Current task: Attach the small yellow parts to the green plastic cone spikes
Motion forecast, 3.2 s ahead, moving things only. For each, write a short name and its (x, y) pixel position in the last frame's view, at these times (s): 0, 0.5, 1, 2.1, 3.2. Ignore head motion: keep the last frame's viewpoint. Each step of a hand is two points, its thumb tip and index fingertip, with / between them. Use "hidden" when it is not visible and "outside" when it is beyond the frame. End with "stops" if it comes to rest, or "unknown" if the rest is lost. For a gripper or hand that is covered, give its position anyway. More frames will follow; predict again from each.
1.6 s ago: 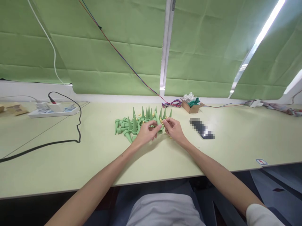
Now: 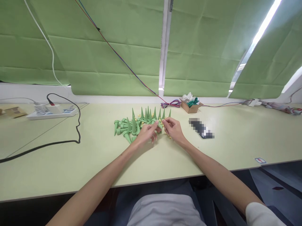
green plastic cone spike: (158, 130) (162, 132) (161, 126) (158, 126) (157, 121)
left hand: (160, 121)/(161, 132) (163, 128)/(158, 132) (162, 129)/(161, 126) (158, 120)/(160, 128) (163, 127)/(160, 126)

